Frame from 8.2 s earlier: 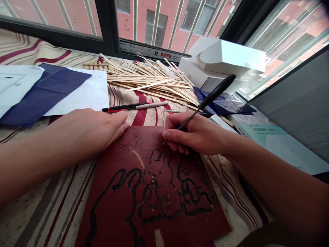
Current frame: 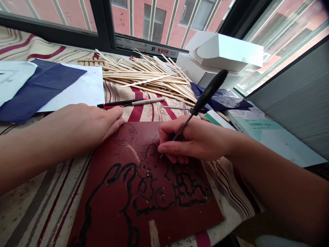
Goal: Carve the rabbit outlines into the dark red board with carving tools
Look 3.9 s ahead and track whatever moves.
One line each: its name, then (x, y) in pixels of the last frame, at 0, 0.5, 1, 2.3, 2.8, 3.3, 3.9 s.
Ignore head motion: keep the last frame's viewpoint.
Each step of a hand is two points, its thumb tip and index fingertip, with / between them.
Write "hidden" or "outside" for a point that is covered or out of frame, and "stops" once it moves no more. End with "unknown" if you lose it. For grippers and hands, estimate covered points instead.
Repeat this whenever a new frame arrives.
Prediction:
black-handled carving tool: (195, 112) (196, 108) (211, 116) (195, 134) (197, 140) (176, 125) (174, 133)
right hand: (157, 155)/(172, 153) (156, 151)/(171, 148) (144, 166)/(166, 159) (141, 178)/(159, 170) (135, 169)/(152, 168) (116, 156)/(139, 150) (118, 165)/(139, 160)

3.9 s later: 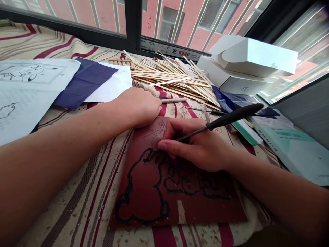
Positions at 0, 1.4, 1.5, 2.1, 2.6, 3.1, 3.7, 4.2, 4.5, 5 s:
left hand: (152, 111)/(150, 113) (152, 108)/(148, 111) (152, 109)/(149, 111) (153, 108)/(149, 111) (152, 109)/(148, 111) (155, 107)/(148, 111) (159, 108)/(147, 111) (161, 108)/(147, 110) (160, 107)/(147, 110) (157, 107)/(146, 110)
right hand: (154, 151)/(170, 149) (161, 148)/(175, 152) (161, 148)/(176, 150) (162, 150)/(175, 153) (161, 157)/(174, 154) (160, 162)/(174, 153) (165, 160)/(179, 151) (164, 161)/(177, 154) (168, 160)/(182, 157) (173, 161)/(187, 160)

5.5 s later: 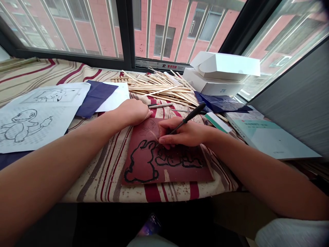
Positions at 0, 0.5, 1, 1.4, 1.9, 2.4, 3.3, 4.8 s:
black-handled carving tool: (184, 121) (200, 103) (186, 121) (189, 119) (189, 122) (191, 120) (188, 116) (177, 122)
right hand: (159, 144)/(167, 143) (171, 120)/(180, 120) (160, 146)/(168, 142) (166, 146)/(176, 143) (165, 147)/(174, 144) (168, 146)/(177, 144) (166, 142)/(175, 140) (146, 134)/(156, 136)

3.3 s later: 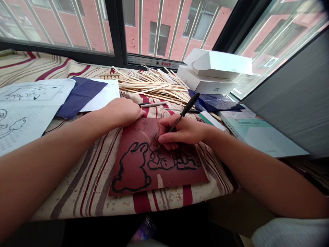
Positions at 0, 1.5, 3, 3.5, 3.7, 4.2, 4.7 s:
black-handled carving tool: (181, 116) (169, 123) (167, 133) (169, 134) (170, 132) (173, 130) (175, 127)
right hand: (158, 145)/(167, 142) (136, 136)/(147, 138) (131, 153)/(144, 152) (133, 154)/(146, 152) (135, 152)/(147, 152) (139, 149)/(149, 149) (142, 145)/(153, 148)

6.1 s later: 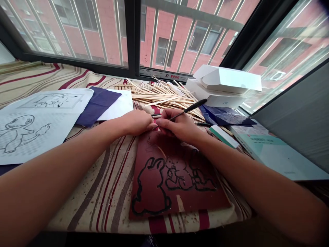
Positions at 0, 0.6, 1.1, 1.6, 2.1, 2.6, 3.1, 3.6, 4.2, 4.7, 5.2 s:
black-handled carving tool: (183, 113) (175, 117) (177, 119) (179, 120) (177, 123) (177, 124) (179, 122) (181, 121) (184, 120) (178, 127) (176, 127)
left hand: (155, 124)/(146, 128) (147, 125)/(135, 131) (144, 132)/(131, 135) (146, 137)/(132, 135) (146, 136)/(132, 134) (146, 137)/(132, 135) (147, 138)/(132, 134) stops
right hand: (152, 119)/(165, 123) (146, 129)/(157, 132) (149, 132)/(157, 134) (149, 134)/(160, 135) (149, 136)/(158, 139) (150, 138)/(158, 140) (152, 140)/(163, 142) (155, 142)/(166, 142) (153, 136)/(164, 136) (148, 144)/(157, 144) (147, 145)/(155, 145)

